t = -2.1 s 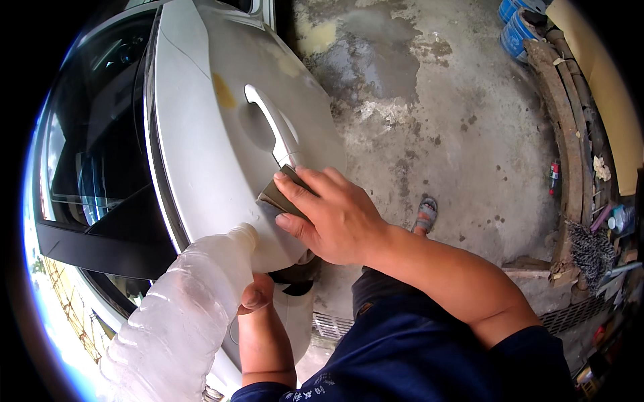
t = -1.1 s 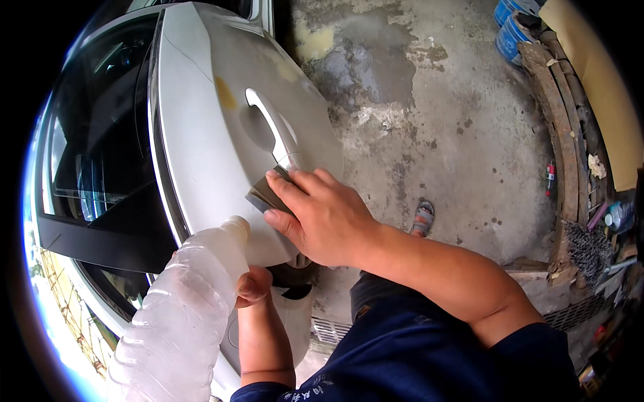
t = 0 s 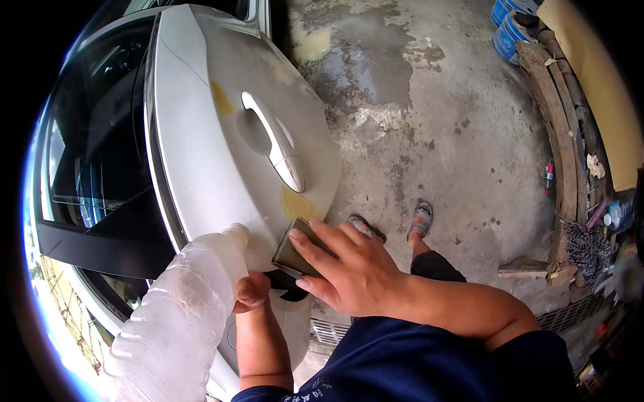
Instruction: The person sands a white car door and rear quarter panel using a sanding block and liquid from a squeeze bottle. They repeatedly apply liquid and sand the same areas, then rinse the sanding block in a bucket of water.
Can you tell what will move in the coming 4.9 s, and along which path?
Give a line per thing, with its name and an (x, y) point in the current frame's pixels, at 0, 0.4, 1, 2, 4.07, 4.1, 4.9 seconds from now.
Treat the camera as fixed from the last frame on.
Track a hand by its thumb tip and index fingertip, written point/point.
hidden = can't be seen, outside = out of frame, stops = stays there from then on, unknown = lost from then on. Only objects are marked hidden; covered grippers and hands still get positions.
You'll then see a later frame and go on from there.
dark sanding block: (299, 251) (299, 248) (296, 255) (306, 210) (333, 191) (325, 201) (316, 234)
dark sandpaper sheet: (297, 252) (298, 249) (298, 257) (308, 210) (337, 191) (329, 201) (321, 236)
left hand: (237, 275)/(196, 244) (239, 276)/(194, 248) (231, 289)/(207, 241) (234, 291)/(206, 240) (231, 281)/(191, 241) stops
right hand: (295, 269)/(290, 218) (299, 269)/(289, 216) (293, 276)/(284, 222) (312, 239)/(306, 193) (336, 209)/(346, 179) (328, 224)/(338, 189) (322, 259)/(326, 213)

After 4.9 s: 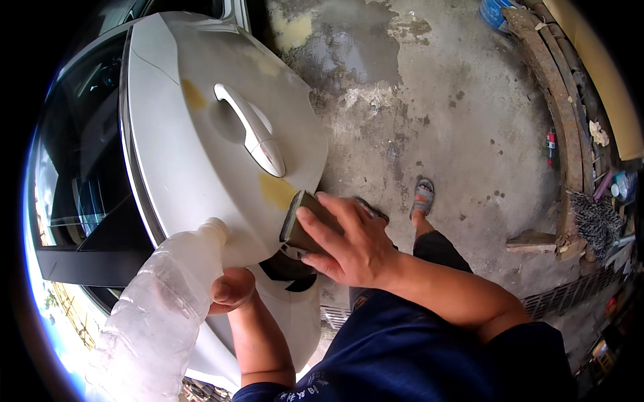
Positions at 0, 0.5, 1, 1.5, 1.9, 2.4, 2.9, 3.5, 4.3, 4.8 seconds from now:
clear plastic water bottle: (161, 310) (160, 307) (157, 314) (160, 325) (188, 311) (169, 343) (265, 384) (296, 390) (159, 368) (152, 311)
dark sanding block: (306, 223) (313, 213) (352, 211) (279, 249) (368, 228) (356, 226) (159, 343) (160, 355) hidden hidden
dark sandpaper sheet: (306, 225) (320, 209) (357, 210) (279, 255) (362, 238) (339, 255) (161, 351) (138, 356) (350, 241) (269, 254)
left hand: (212, 279)/(165, 249) (200, 294)/(159, 253) (205, 285)/(167, 252) (226, 270)/(167, 242) (237, 244)/(184, 233) (179, 357)/(166, 322) (263, 389)/(259, 369) (293, 393)/(287, 376) (184, 360)/(150, 326) (215, 273)/(153, 241)
right hand: (311, 249)/(308, 200) (317, 242)/(313, 205) (350, 239)/(349, 180) (299, 298)/(263, 209) (364, 270)/(351, 210) (318, 241)/(316, 237) (150, 354)/(152, 349) (132, 361)/(129, 355) (367, 260)/(325, 224) (310, 263)/(265, 212)

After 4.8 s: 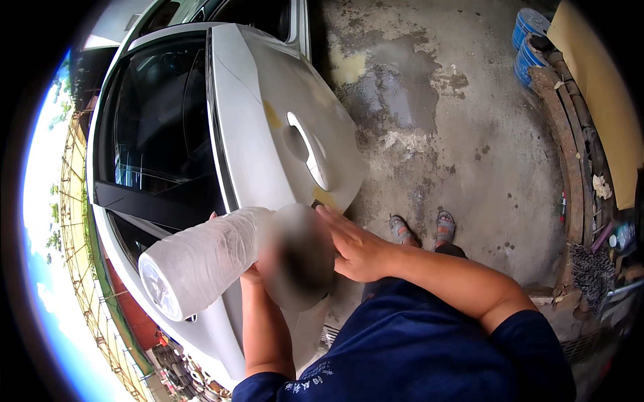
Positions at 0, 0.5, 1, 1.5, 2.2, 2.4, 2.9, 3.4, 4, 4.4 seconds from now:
clear plastic water bottle: (206, 259) (205, 270) (208, 259) (207, 261) (202, 255) (202, 256) (206, 254) (208, 256) (221, 270) (227, 276)
dark sandpaper sheet: (307, 241) (298, 240) (296, 201) (295, 204) (288, 190) (301, 230) (291, 197) (383, 193) (339, 185) (327, 189)
left hand: (268, 242)/(222, 212) (262, 245)/(234, 217) (268, 240)/(239, 210) (267, 242)/(231, 213) (265, 238)/(227, 212) (267, 237)/(230, 210) (267, 237)/(228, 210) (271, 237)/(239, 208) (272, 244)/(244, 214) (273, 246)/(245, 216)
right hand: (333, 254)/(311, 212) (310, 267)/(302, 215) (299, 235)/(308, 195) (298, 237)/(307, 199) (292, 229)/(303, 188) (305, 252)/(313, 209) (303, 231)/(308, 190) (387, 203)/(386, 176) (335, 197)/(339, 184) (330, 199)/(335, 190)

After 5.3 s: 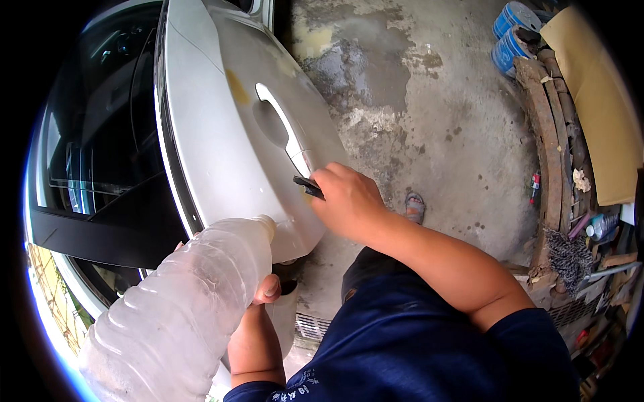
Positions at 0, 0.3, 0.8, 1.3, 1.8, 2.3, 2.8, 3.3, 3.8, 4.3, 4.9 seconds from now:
clear plastic water bottle: (183, 310) (183, 305) (186, 300) (191, 300) (205, 293) (195, 305) (209, 302) (204, 299) (197, 296) (194, 287) (192, 286)
dark sandpaper sheet: (310, 187) (315, 188) (363, 176) (346, 185) (335, 204) (329, 207) (343, 181) (359, 151) (320, 160) (335, 173) (319, 164)
left hand: (273, 273)/(219, 227) (275, 269)/(217, 219) (252, 275)/(199, 229) (240, 312)/(167, 255) (259, 304)/(177, 252) (265, 315)/(219, 249) (277, 303)/(233, 245) (273, 295)/(222, 242) (264, 285)/(207, 236) (270, 272)/(211, 224) (269, 268)/(208, 216)
right hand: (315, 193)/(315, 181) (316, 194)/(316, 180) (358, 183)/(358, 168) (345, 193)/(344, 177) (342, 205)/(329, 194) (338, 205)/(326, 193) (343, 189)/(336, 171) (351, 161)/(349, 146) (328, 171)/(327, 153) (337, 180)/(329, 160) (331, 175)/(322, 155)

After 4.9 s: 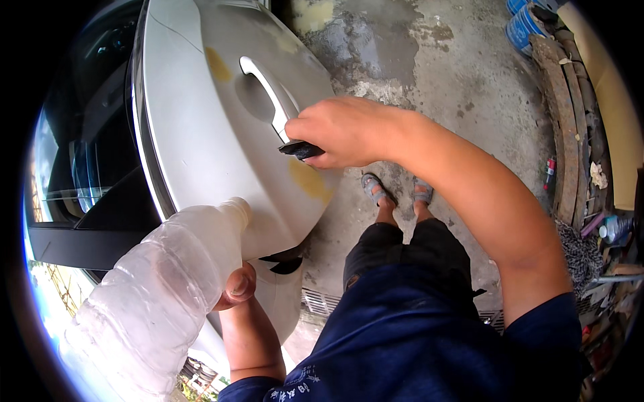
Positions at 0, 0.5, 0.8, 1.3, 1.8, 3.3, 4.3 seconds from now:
clear plastic water bottle: (159, 296) (161, 296) (158, 296) (159, 295) (155, 298) (456, 58) (462, 53)
dark sandpaper sheet: (301, 150) (329, 123) (365, 182) (358, 180) (355, 181) hidden (469, 88)
left hand: (229, 278)/(174, 223) (225, 272)/(166, 228) (225, 274)/(163, 227) (229, 277)/(173, 228) (225, 268)/(165, 236) (312, 190)/(284, 275) (312, 177)/(298, 258)
right hand: (315, 162)/(304, 141) (324, 148)/(326, 128) (320, 163)/(332, 156) (314, 164)/(319, 154) (311, 163)/(314, 158) (455, 89)/(412, 58) (461, 86)/(423, 52)

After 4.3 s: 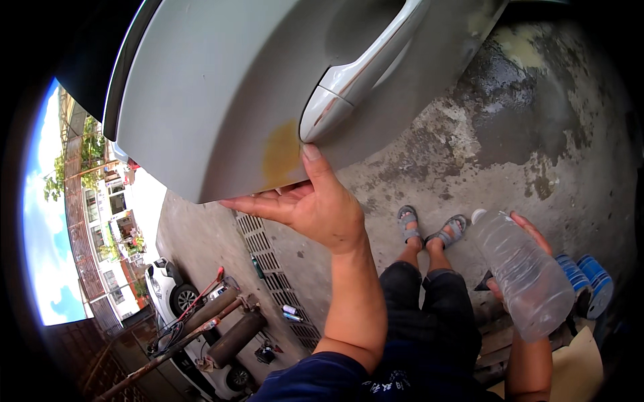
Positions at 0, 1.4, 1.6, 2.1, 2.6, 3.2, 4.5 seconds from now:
left hand: (309, 150)/(217, 191) (306, 150)/(210, 190) (307, 145)/(211, 184) (304, 139)/(231, 162) (294, 141)/(231, 163) (296, 141)/(232, 162) (290, 130)/(225, 154)
right hand: (485, 279)/(519, 214) (471, 277)/(507, 208) (470, 279)/(503, 210) (472, 283)/(509, 212) (477, 289)/(515, 215) (485, 281)/(518, 214) (488, 282)/(521, 210)

